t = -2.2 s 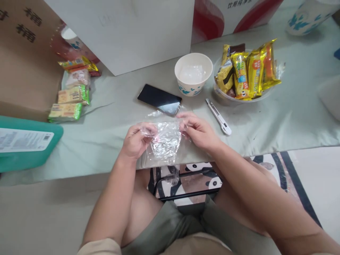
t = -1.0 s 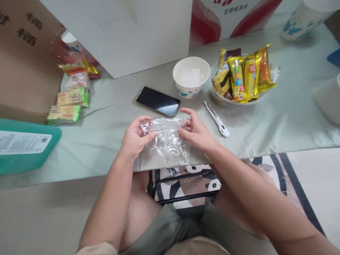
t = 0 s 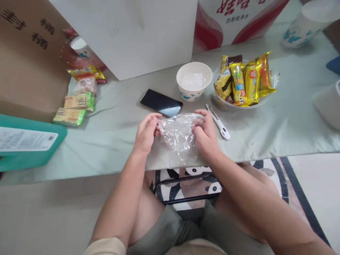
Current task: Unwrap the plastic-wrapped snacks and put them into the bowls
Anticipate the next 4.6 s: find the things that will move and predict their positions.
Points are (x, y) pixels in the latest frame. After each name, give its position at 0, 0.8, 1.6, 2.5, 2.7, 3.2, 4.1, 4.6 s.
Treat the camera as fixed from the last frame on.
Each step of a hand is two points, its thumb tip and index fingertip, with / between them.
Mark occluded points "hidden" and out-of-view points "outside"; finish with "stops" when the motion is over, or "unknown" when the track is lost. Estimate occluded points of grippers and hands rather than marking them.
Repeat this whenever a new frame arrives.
left hand: (158, 115)/(162, 117) (170, 124)/(169, 117) (163, 123)/(154, 109) (159, 114)/(156, 105) (176, 127)/(173, 111) (166, 122)/(163, 119) (172, 130)/(167, 123) (177, 129)/(178, 126)
right hand: (193, 128)/(194, 112) (186, 129)/(185, 130) (185, 129)/(183, 128) (188, 124)/(189, 125) (190, 121)/(192, 122) (187, 121)/(190, 120) (184, 133)/(186, 129) (185, 131)/(188, 130)

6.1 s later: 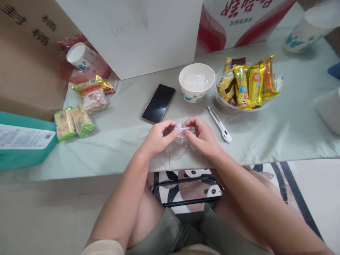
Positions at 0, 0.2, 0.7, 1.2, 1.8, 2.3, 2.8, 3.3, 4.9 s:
clear plastic wrap: (180, 137) (182, 133) (183, 127) (192, 119) (169, 112) (201, 66) (199, 82) (199, 78) (199, 78)
left hand: (182, 132)/(180, 131) (183, 137)/(182, 129) (182, 133)/(176, 121) (190, 120)/(185, 113) (173, 110)/(161, 108) (193, 72)/(201, 64) (199, 82)/(206, 83) (163, 123)/(158, 112) (108, 122)/(109, 136)
right hand: (185, 133)/(184, 127) (182, 134)/(184, 129) (187, 128)/(189, 128) (191, 124)/(194, 125) (185, 127)/(183, 124) (184, 123)/(178, 123) (187, 123)/(181, 119) (181, 137)/(178, 138) (162, 138)/(164, 136)

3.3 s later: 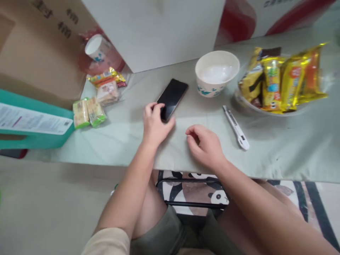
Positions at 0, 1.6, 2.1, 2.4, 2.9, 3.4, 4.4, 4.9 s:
green-edged cracker packs: (96, 111) (96, 111) (99, 113) (95, 116) (166, 136) (197, 117) (196, 110) (189, 104)
clear plastic wrap: (96, 111) (96, 111) (100, 113) (96, 115) (165, 136) (197, 117) (196, 110) (189, 104)
white utility knife: (236, 128) (236, 128) (236, 128) (236, 128) (236, 128) (236, 128) (230, 120) (214, 118)
left hand: (172, 120)/(167, 108) (116, 115)/(116, 129) (67, 128)/(65, 140) (59, 133)/(57, 150) (120, 124)/(125, 133) (191, 114)/(183, 101) (193, 110)/(184, 99) (185, 104)/(174, 94)
right hand: (189, 137)/(186, 138) (169, 137)/(172, 134) (92, 117)/(99, 107) (96, 125)/(96, 111) (163, 138)/(157, 139) (212, 129)/(204, 133) (231, 129)/(227, 124) (219, 129)/(212, 122)

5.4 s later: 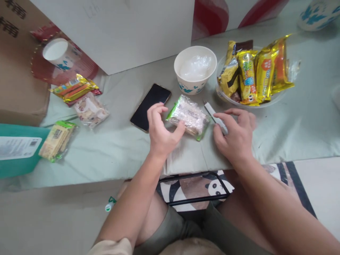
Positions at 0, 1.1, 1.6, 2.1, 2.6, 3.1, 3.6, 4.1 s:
green-edged cracker packs: (188, 118) (194, 126) (195, 125) (195, 129) (195, 133) (195, 133) (196, 137) (193, 136)
clear plastic wrap: (188, 116) (166, 116) (169, 117) (165, 122) (170, 134) (175, 143) (190, 151) (187, 151)
left hand: (183, 122)/(170, 111) (158, 111)/(153, 119) (171, 115)/(157, 104) (148, 115)/(145, 114) (129, 115)/(122, 118) (145, 117)/(144, 119) (179, 139)/(181, 124) (168, 132)/(174, 127)
right hand: (216, 124)/(212, 116) (218, 123)/(216, 124) (212, 128)/(210, 120) (220, 130)/(217, 135) (209, 152)/(208, 159) (201, 163)/(196, 163) (211, 137)/(206, 137) (202, 143)/(194, 132)

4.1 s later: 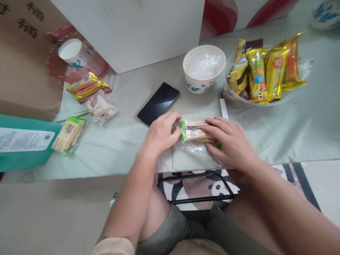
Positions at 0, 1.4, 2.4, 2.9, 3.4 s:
green-edged cracker packs: (200, 132) (202, 126) (212, 122) (257, 108) outside
clear plastic wrap: (194, 147) (191, 138) (194, 138) (199, 136) (202, 141)
left hand: (175, 128)/(181, 124) (182, 121)/(175, 124) (188, 119)/(179, 125) (175, 113)/(171, 116) (175, 115)/(171, 119)
right hand: (208, 140)/(201, 129) (210, 131)/(209, 114) (212, 131)/(214, 123) (244, 119)/(238, 99) unknown

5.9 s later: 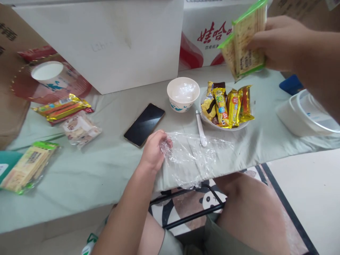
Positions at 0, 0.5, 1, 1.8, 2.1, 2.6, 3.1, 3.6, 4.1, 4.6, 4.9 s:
green-edged cracker packs: (246, 41) (222, 75) (225, 78) (224, 81) stops
clear plastic wrap: (192, 157) (192, 157) (192, 156) (186, 156) (172, 164) (167, 155) (178, 154) (185, 152) (187, 150) (180, 154) (188, 157)
left hand: (168, 135)/(162, 140) (168, 134)/(163, 140) (169, 135)/(163, 141) (166, 134)/(162, 139) (149, 140)/(144, 140) (134, 127)/(129, 130) (151, 125)/(147, 128) (147, 122)/(137, 124) (158, 132)/(152, 136) (133, 155)/(124, 155) (142, 163)/(134, 168)
right hand: (242, 53)/(229, 46) (220, 92)/(218, 79) (222, 75)/(222, 50) (218, 135)/(218, 122) (198, 155)/(207, 138) (195, 143)/(196, 147) (198, 153)/(200, 140) (222, 135)/(215, 137) (220, 135)/(215, 138) (226, 150)/(232, 134) (193, 202)/(187, 194)

